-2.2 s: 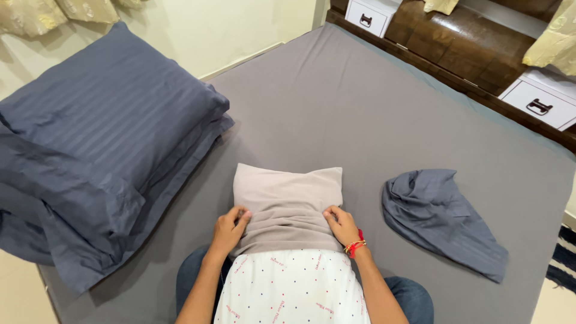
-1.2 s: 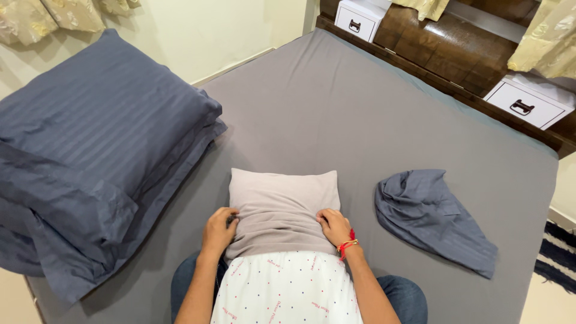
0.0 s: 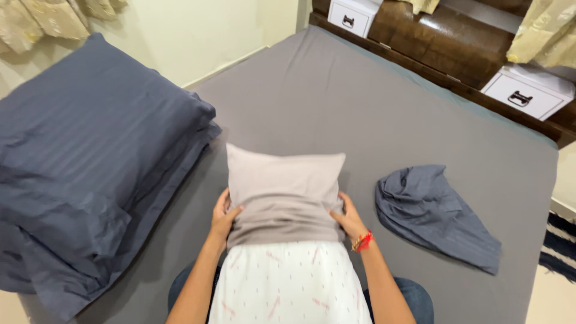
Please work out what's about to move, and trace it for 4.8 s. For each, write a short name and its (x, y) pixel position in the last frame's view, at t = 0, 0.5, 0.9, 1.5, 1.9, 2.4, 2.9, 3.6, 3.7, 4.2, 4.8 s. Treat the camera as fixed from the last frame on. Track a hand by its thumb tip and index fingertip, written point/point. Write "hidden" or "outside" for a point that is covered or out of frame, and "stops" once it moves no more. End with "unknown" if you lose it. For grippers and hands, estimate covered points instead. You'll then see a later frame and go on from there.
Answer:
white dotted pillow: (288, 281) (286, 259) (284, 253) (284, 252) (284, 254) stops
left hand: (243, 207)/(232, 189) (242, 192)/(237, 197) (255, 192)/(255, 190) (255, 195)/(249, 194) (249, 200)/(249, 189) (251, 204)/(251, 203) (244, 205)/(244, 202) (246, 195)/(241, 185) (255, 192)/(254, 179) (253, 190)/(252, 181) (254, 190)/(241, 177)
right hand: (329, 212)/(336, 195) (323, 198)/(324, 198) (310, 199)/(310, 200) (302, 203)/(305, 186) (305, 207)/(303, 205) (302, 204)/(305, 202) (305, 207)/(309, 209) (319, 202)/(328, 204) (317, 206)/(323, 209) (338, 219)/(334, 218) (328, 204)/(334, 202)

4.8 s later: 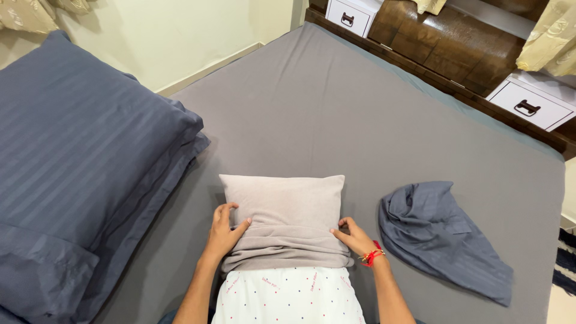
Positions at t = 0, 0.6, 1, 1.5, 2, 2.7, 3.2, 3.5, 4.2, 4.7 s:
beige pillowcase: (285, 221) (283, 209) (284, 210) (284, 211) (282, 214) stops
left hand: (249, 220)/(235, 204) (241, 216)/(228, 198) (228, 228)/(229, 227) (234, 229)/(235, 226) (246, 226)/(238, 235) (255, 231)/(253, 225) (258, 243)/(255, 245) (245, 227)/(242, 216) (237, 227)/(237, 222) (236, 232)/(238, 224)
right hand: (332, 230)/(338, 226) (336, 222)/(339, 205) (327, 224)/(332, 226) (327, 221)/(332, 227) (321, 231)/(324, 226) (318, 237)/(321, 238) (317, 231)/(315, 221) (314, 229)/(316, 228) (321, 224)/(321, 224) (324, 226)/(327, 224)

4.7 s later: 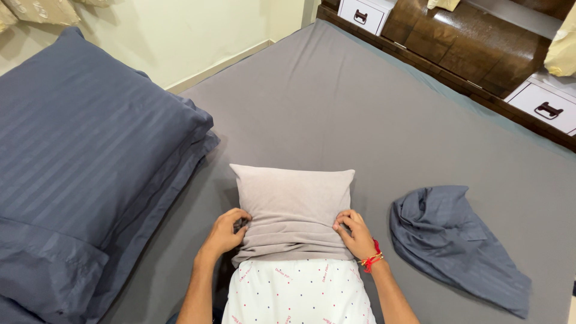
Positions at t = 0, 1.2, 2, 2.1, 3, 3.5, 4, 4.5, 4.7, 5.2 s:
beige pillowcase: (293, 213) (293, 214) (293, 216) (294, 215) (294, 215) (299, 194) (294, 184) stops
white dotted pillow: (296, 292) (295, 294) (296, 295) (296, 295) (296, 293) (298, 279) (297, 270) (298, 273) stops
left hand: (246, 228)/(248, 221) (244, 234)/(247, 229) (242, 236)/(246, 232) (243, 235)/(246, 230) (253, 232)/(240, 219) (254, 217)/(243, 189) (248, 206)/(241, 208) (274, 230)/(270, 208) (270, 226)/(270, 210) (292, 239)/(293, 235)
right hand: (334, 226)/(337, 224) (340, 229)/(343, 229) (343, 232)/(344, 233) (344, 232)/(345, 233) (341, 230)/(353, 236) (350, 219)/(352, 210) (338, 221)/(349, 213) (329, 236)/(330, 221) (329, 228)/(336, 213) (306, 238)/(311, 228)

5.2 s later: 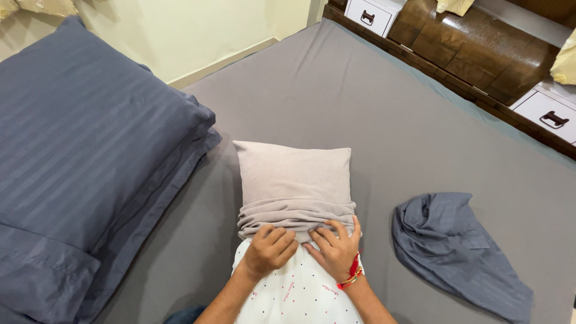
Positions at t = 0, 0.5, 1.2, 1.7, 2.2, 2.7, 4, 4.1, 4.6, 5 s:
beige pillowcase: (295, 190) (295, 193) (297, 191) (296, 204) (294, 200) (295, 200) (312, 192) stops
white dotted pillow: (298, 282) (298, 284) (300, 282) (298, 300) (294, 288) (295, 290) (302, 282) (298, 279) (295, 276) (300, 281)
left hand: (292, 244)/(293, 240) (267, 228)/(272, 225) (254, 243)/(252, 226) (251, 249)/(257, 243) (244, 246)/(236, 242) (245, 254)/(240, 239) (250, 240)/(255, 226) (245, 238)/(240, 225) stops
right hand: (306, 243)/(312, 233) (339, 237)/(336, 220) (348, 236)/(351, 227) (347, 244)/(343, 233) (347, 248)/(356, 238) (351, 252)/(356, 238) (350, 240)/(345, 222) (352, 240)/(357, 222) (349, 253)/(351, 234) (353, 246)/(352, 231)

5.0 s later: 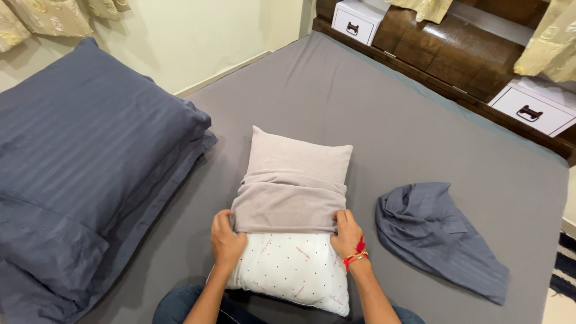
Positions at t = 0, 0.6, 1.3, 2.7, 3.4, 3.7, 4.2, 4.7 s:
white dotted pillow: (288, 267) (280, 252) (275, 238) (286, 253) (294, 258) (297, 267) (294, 263) (292, 270)
left hand: (238, 230)/(230, 214) (291, 253)/(306, 218) (283, 224)/(288, 205) (242, 222)/(238, 215) (245, 232)/(249, 220) (275, 225)/(274, 206) (271, 217)/(268, 203) (278, 222)/(278, 218)
right hand: (338, 233)/(335, 219) (336, 236)/(333, 220) (326, 239)/(323, 224) (268, 226)/(274, 194) (287, 216)/(292, 210) (293, 239)/(298, 237) (315, 207)/(316, 204) (318, 205)/(318, 202)

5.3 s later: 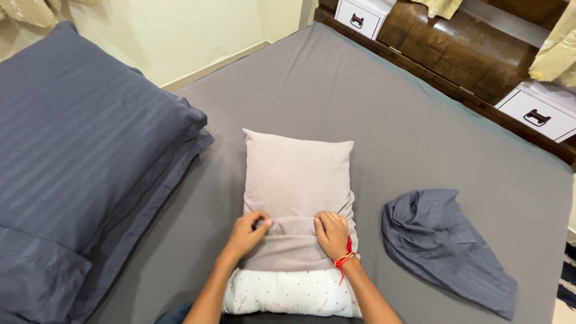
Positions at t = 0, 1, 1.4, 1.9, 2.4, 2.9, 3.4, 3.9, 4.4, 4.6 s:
beige pillowcase: (298, 202) (300, 205) (294, 191) (286, 187) stops
white dotted pillow: (293, 292) (291, 296) (293, 279) (293, 269) (288, 273) (287, 276) (287, 273) (287, 277) stops
left hand: (269, 223)/(266, 221) (260, 222)/(244, 209) (257, 217)/(240, 189) (235, 216)/(230, 219) (236, 218)/(242, 209) (234, 225)/(236, 216) (263, 237)/(263, 232) (268, 243)/(266, 241) (259, 236)/(250, 241) (264, 228)/(253, 211)
right hand: (316, 219)/(316, 222) (335, 228)/(354, 212) (335, 221)/(355, 194) (343, 222)/(343, 219) (343, 237)/(343, 235) (317, 233)/(323, 233) (310, 224)/(313, 223) (309, 226)/(313, 227) (314, 222)/(318, 227) (306, 229)/(315, 231)

